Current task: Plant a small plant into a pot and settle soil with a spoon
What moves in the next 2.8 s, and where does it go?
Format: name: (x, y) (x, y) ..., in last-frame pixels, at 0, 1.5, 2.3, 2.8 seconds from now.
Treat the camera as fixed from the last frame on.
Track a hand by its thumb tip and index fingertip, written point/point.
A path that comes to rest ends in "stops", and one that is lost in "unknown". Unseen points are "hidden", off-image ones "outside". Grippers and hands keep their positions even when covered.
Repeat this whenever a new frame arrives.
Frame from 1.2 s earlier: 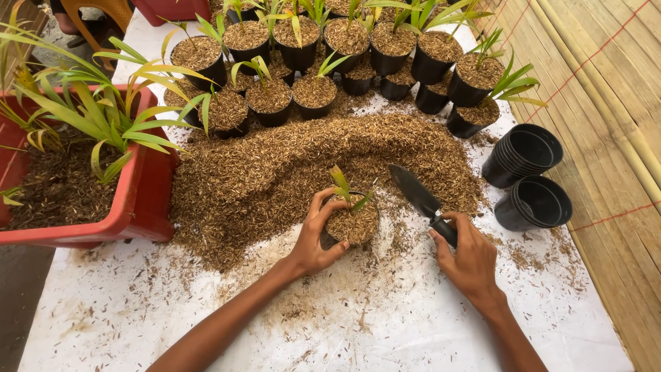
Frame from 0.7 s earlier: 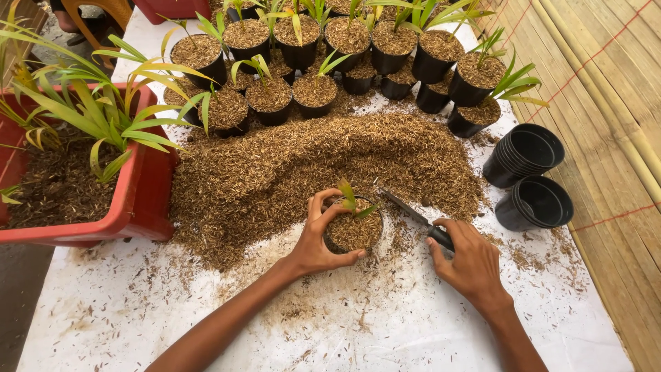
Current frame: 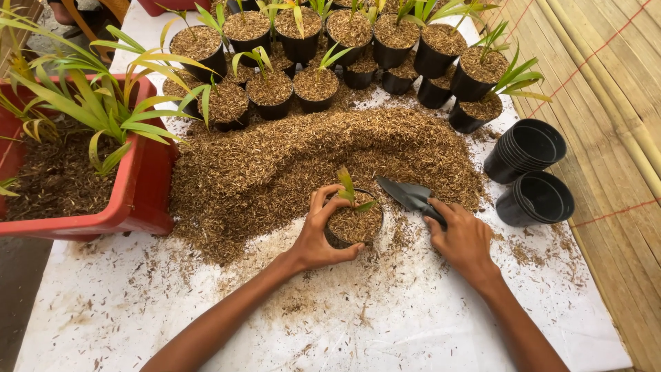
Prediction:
left hand: (361, 249)/(355, 209) (352, 218)/(353, 212) (372, 250)/(357, 205) (371, 247)/(345, 191)
right hand: (429, 222)/(430, 206) (446, 202)/(438, 199) (473, 210)/(458, 193) (466, 219)/(451, 200)

